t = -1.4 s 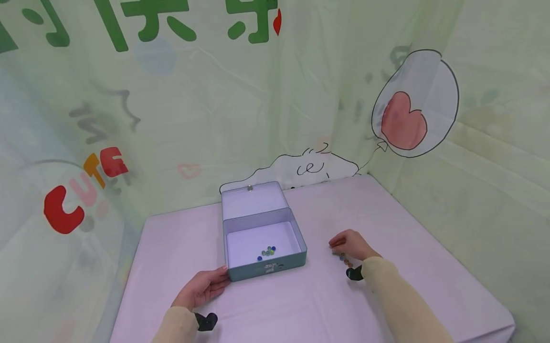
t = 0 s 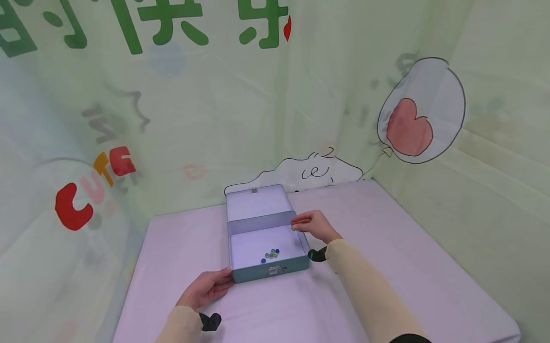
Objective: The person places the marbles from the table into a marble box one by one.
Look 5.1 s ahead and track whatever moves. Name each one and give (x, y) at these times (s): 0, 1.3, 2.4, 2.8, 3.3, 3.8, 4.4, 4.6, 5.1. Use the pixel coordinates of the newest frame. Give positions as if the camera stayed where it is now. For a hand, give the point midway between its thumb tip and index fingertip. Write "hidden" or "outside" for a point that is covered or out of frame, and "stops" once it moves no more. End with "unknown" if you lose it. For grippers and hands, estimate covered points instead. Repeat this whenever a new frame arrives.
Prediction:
pale green glass marble: (294, 229) (275, 241) (277, 248) stops
dark red glass marble: (348, 259) (348, 259) (348, 259) (348, 259) (348, 259) (349, 259) (351, 250) (354, 241) (317, 230)
right hand: (305, 224) (285, 238) (321, 212) (360, 212) (359, 251) (360, 257) (364, 246) (366, 237) (329, 225)

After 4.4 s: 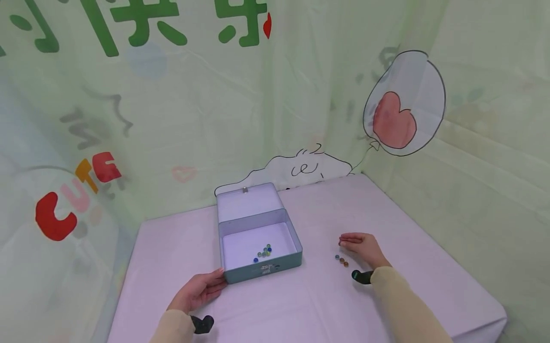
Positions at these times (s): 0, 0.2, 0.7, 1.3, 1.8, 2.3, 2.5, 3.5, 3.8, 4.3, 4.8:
dark red glass marble: (340, 244) (343, 235) (305, 226) (258, 238) (251, 240) (250, 240) (248, 241) (234, 254) stops
right hand: (353, 239) (355, 231) (318, 220) (274, 234) (269, 240) (269, 242) (269, 242) (280, 223) (320, 209) (352, 223) (350, 249)

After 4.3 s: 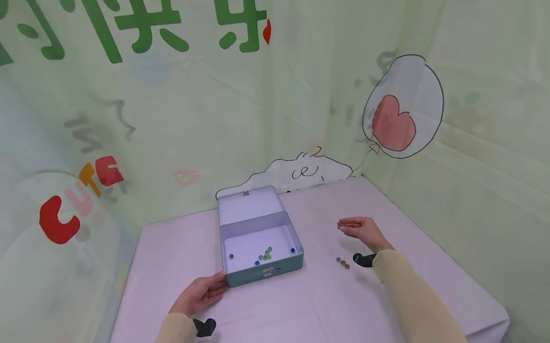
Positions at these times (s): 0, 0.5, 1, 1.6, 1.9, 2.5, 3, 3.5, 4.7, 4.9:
blue-gray glass marble: (339, 259) (339, 259) (338, 260) (338, 259) (341, 249) (323, 225) (280, 219) (261, 235) (259, 244) (261, 243)
right hand: (352, 225) (350, 251) (348, 255) (349, 256) (353, 243) (336, 218) (294, 214) (271, 231) (270, 243) (270, 239)

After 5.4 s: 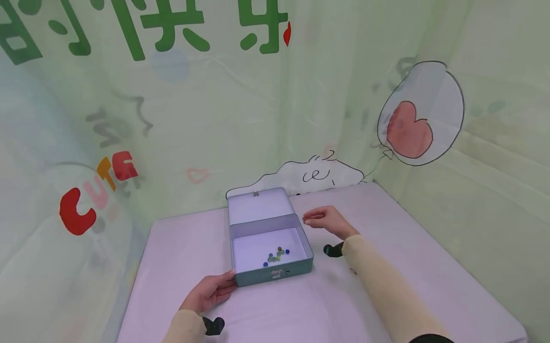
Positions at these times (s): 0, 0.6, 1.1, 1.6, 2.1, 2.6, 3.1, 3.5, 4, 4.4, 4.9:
brown glass marble: (353, 269) (353, 269) (353, 269) (354, 270) (357, 254) (337, 239) (291, 229) (274, 240) (271, 243) (272, 245) (264, 250)
right hand: (317, 219) (363, 244) (364, 263) (363, 266) (368, 249) (349, 232) (302, 223) (284, 238) (283, 243) (282, 242) (291, 227)

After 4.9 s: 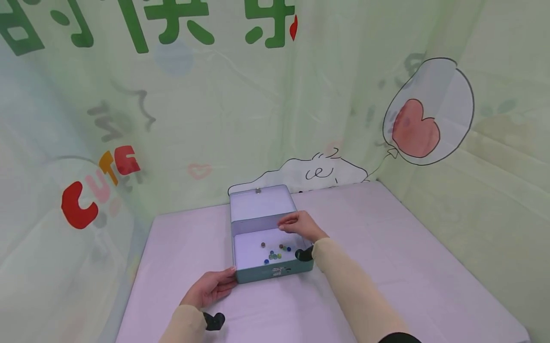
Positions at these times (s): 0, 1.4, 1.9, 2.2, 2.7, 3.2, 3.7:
amber glass marble: (361, 273) (361, 273) (361, 273) (351, 250) (305, 233) (284, 244) (283, 244)
right hand: (293, 225) (373, 265) (370, 270) (363, 246) (316, 228) (295, 243) (294, 245)

